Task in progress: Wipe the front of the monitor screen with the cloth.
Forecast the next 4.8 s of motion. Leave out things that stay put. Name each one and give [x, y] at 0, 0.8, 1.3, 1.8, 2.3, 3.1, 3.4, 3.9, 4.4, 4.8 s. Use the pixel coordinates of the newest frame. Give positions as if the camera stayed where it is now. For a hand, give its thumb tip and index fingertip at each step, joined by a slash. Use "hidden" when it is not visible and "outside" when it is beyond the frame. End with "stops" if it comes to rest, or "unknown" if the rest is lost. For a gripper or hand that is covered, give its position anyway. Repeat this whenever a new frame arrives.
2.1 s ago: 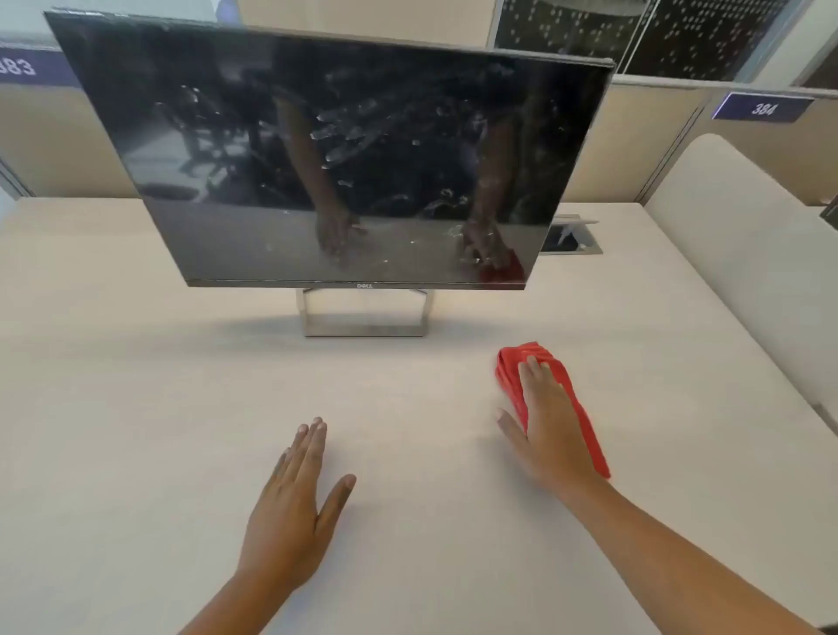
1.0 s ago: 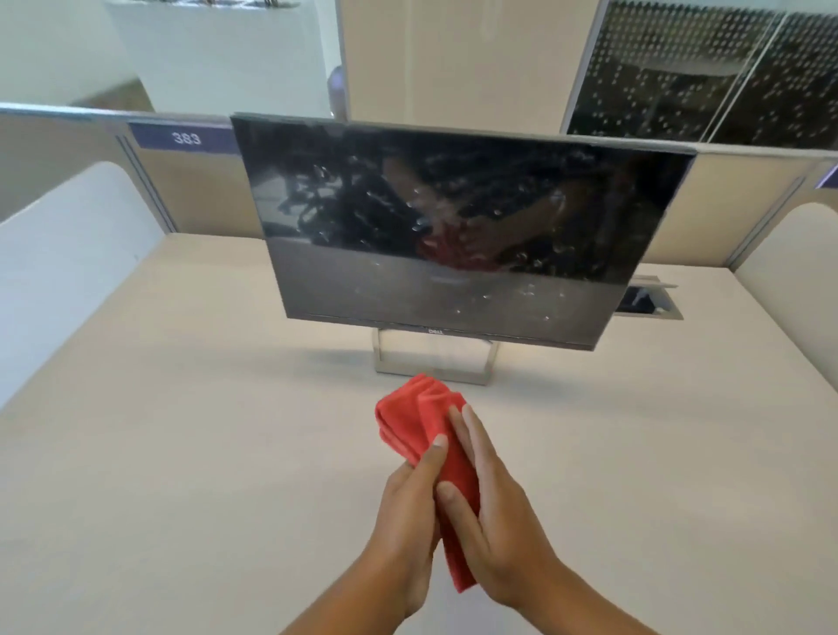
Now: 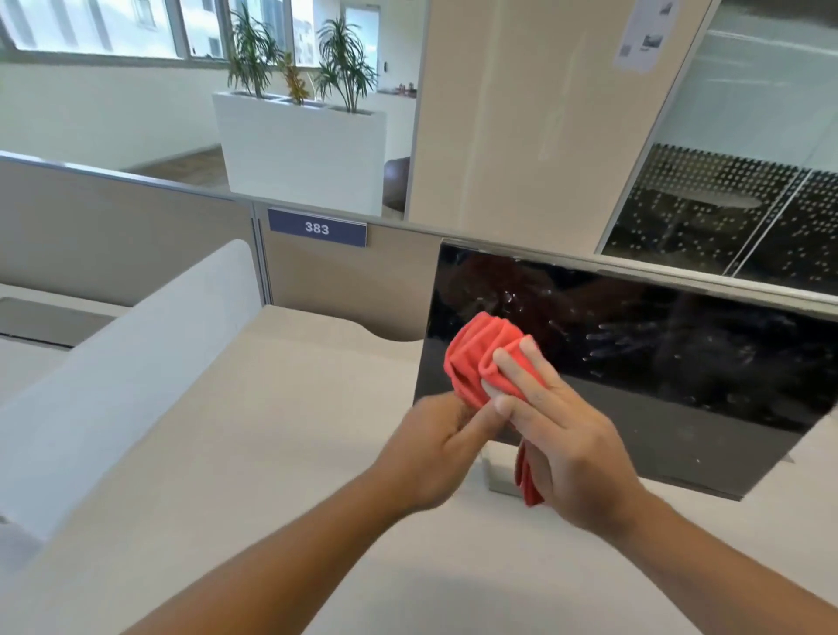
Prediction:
red cloth: [498, 377] [547, 279] [521, 369] [521, 399] [525, 342] [508, 341] [472, 390] [487, 392] [559, 435] [490, 423]
left hand: [509, 387]/[523, 418] [451, 266]/[472, 245] [446, 268]/[465, 244] [480, 265]/[484, 243] [472, 262]/[479, 246] [472, 257]/[480, 246] [469, 258]/[480, 248] stops
right hand: [510, 410]/[492, 378] [506, 312]/[489, 279] [522, 379]/[480, 369] [516, 423]/[484, 414] [495, 359]/[472, 339] [462, 361]/[435, 339] [452, 412]/[424, 402] [458, 406]/[433, 390] [537, 447]/[506, 424] [460, 438]/[436, 410]

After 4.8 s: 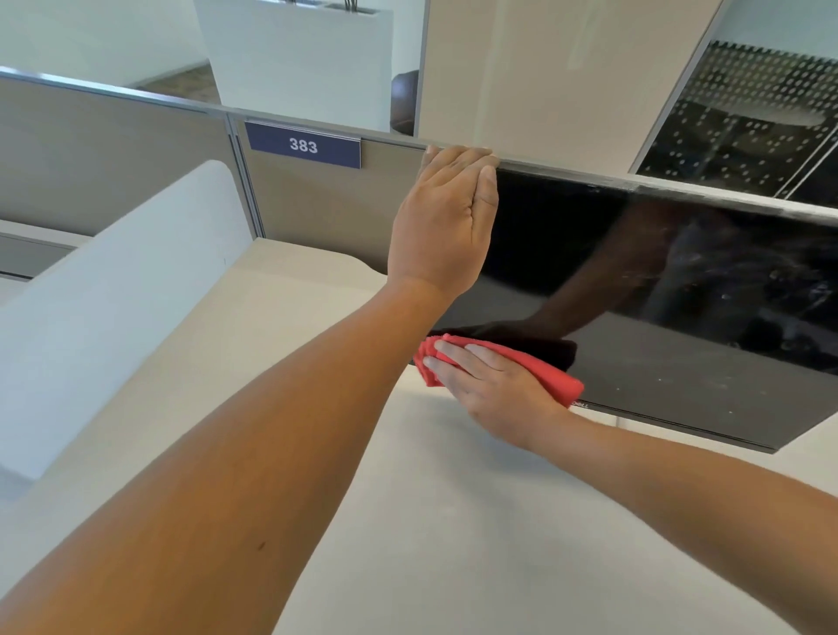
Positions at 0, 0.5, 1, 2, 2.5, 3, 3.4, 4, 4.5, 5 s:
red cloth: [495, 368] [581, 380] [518, 297] [607, 350] [659, 376] [664, 305] [694, 377] [570, 369] [764, 440] [743, 339]
left hand: [474, 168]/[487, 162] [474, 169]/[488, 161] [474, 168]/[486, 158] [523, 156]/[525, 143] [688, 186]/[665, 182] [696, 178]/[670, 183] [656, 186]/[665, 186] [633, 195]/[655, 191] [645, 190]/[662, 189] [771, 210]/[749, 188]
right hand: [462, 383]/[436, 353] [576, 392]/[533, 369] [473, 306]/[442, 279] [588, 377]/[546, 345] [643, 396]/[599, 371] [604, 323]/[576, 290] [675, 388]/[633, 372] [514, 381]/[485, 355] [733, 459]/[684, 426] [683, 359]/[663, 320]

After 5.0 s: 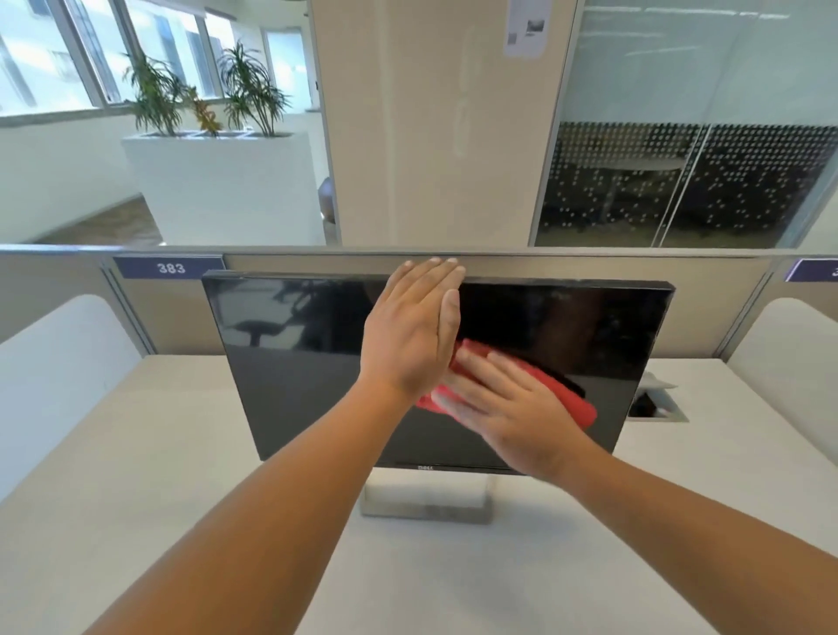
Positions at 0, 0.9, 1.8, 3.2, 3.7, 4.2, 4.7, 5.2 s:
red cloth: [508, 384] [571, 407] [596, 332] [588, 380] [641, 338] [525, 431] [663, 474] [660, 293]
left hand: [446, 285]/[454, 265] [447, 283]/[455, 268] [449, 285]/[455, 267] [502, 293]/[505, 268] stops
right hand: [474, 409]/[437, 380] [557, 426]/[529, 399] [580, 344]/[559, 317] [571, 397]/[543, 370] [623, 355]/[607, 324] [501, 453]/[465, 432] [638, 499]/[599, 465] [652, 313]/[625, 288]

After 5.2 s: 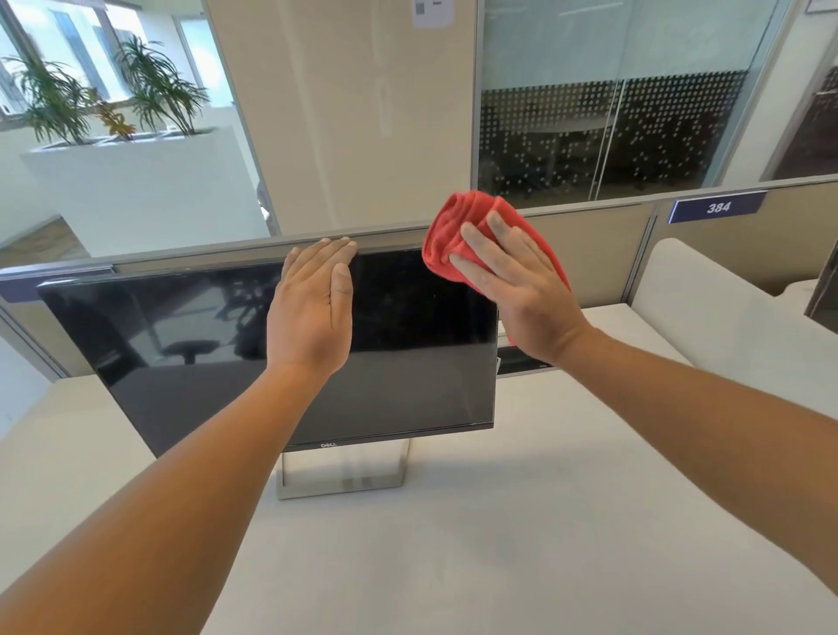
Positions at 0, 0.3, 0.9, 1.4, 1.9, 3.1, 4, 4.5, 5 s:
red cloth: [492, 247] [499, 390] [446, 446] [321, 409] [62, 262] [200, 286] [369, 266] [461, 260] [487, 368]
left hand: [334, 260]/[349, 243] [335, 259]/[351, 243] [339, 272]/[344, 240] [156, 367]/[154, 320] [33, 298]/[35, 253] [51, 300]/[66, 270] [281, 265]/[289, 239] [279, 270]/[288, 246] [278, 271]/[286, 248]
right hand: [488, 268]/[462, 247] [493, 410]/[454, 398] [441, 497]/[400, 461] [314, 470]/[275, 424] [60, 295]/outside [183, 296]/[164, 253] [364, 278]/[344, 234] [469, 263]/[452, 223] [495, 348]/[508, 299]

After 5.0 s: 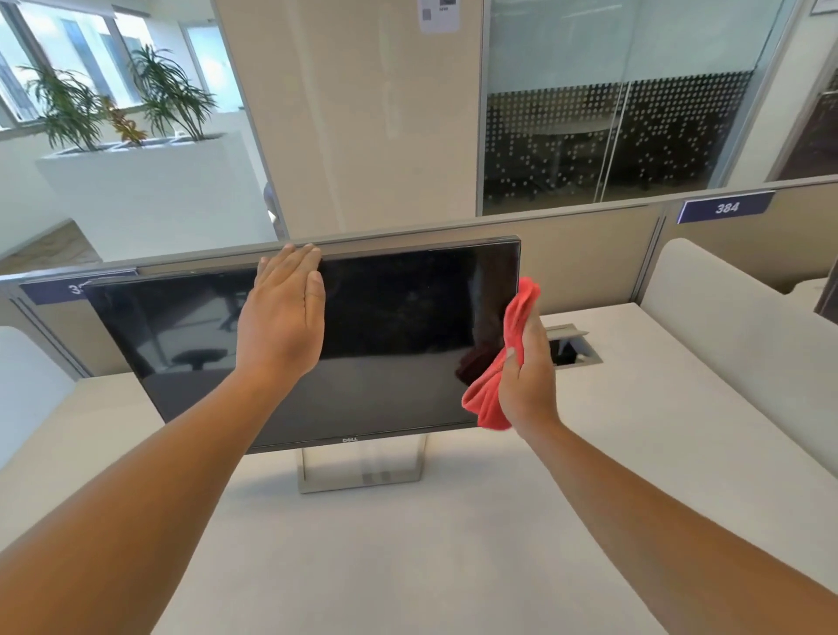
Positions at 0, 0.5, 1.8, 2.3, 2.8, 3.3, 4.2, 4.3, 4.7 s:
red cloth: [505, 364] [495, 379] [195, 291] [216, 292] [121, 304] [121, 316] [193, 450] [198, 468] [204, 472]
left hand: [309, 271]/[313, 249] [306, 271]/[310, 249] [192, 326]/[157, 282] [251, 281]/[210, 229] [127, 299]/[109, 252] [118, 316]/[81, 269] [182, 445]/[154, 415] [181, 458]/[162, 427] [178, 458]/[173, 422]
right hand: [512, 345]/[525, 297] [510, 357]/[530, 309] [173, 312]/[158, 270] [277, 259]/[299, 243] [275, 273]/[300, 256] [271, 280]/[301, 258] [260, 297]/[301, 263] stops

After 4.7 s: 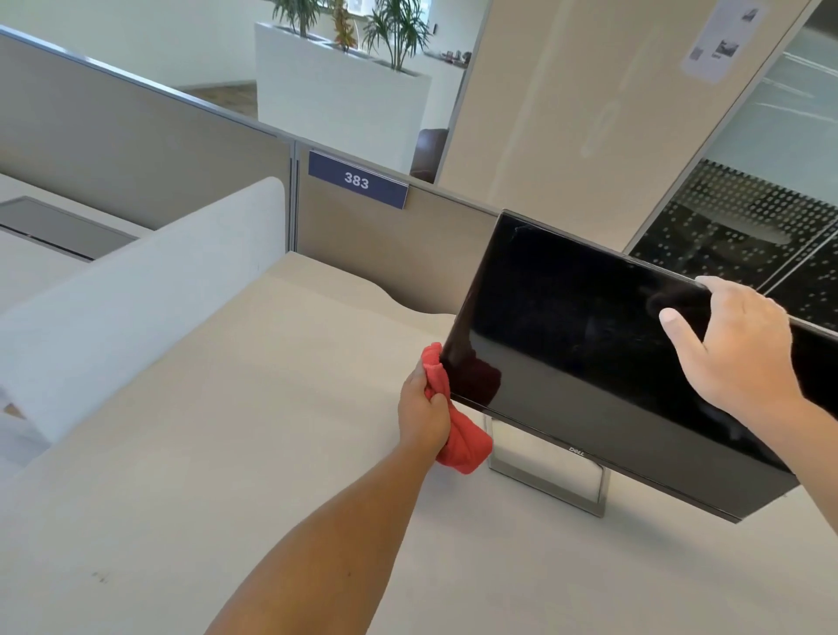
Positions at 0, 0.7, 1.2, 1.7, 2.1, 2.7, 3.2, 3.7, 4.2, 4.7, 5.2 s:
red cloth: [450, 412] [523, 264] [620, 275] [690, 483] [668, 575] [672, 633] [574, 557] [609, 522] [574, 513] [530, 481] [612, 520]
left hand: [435, 388]/[436, 352] [506, 245]/[508, 186] [623, 291]/[667, 240] [659, 523]/[676, 453] [669, 595]/[603, 580] [642, 617]/[643, 611] [539, 533]/[565, 539] [421, 507]/[392, 471] [419, 506]/[392, 473] [417, 503]/[393, 472] [412, 506]/[387, 475]
right hand: [669, 311]/[704, 290] [665, 311]/[702, 290] [684, 318]/[730, 266] [668, 493]/[648, 475] [710, 580]/[679, 565] outside/[662, 575] [587, 589]/[582, 528] [567, 526]/[568, 493] [538, 515]/[532, 482] [502, 481]/[487, 456] [583, 517]/[572, 490]

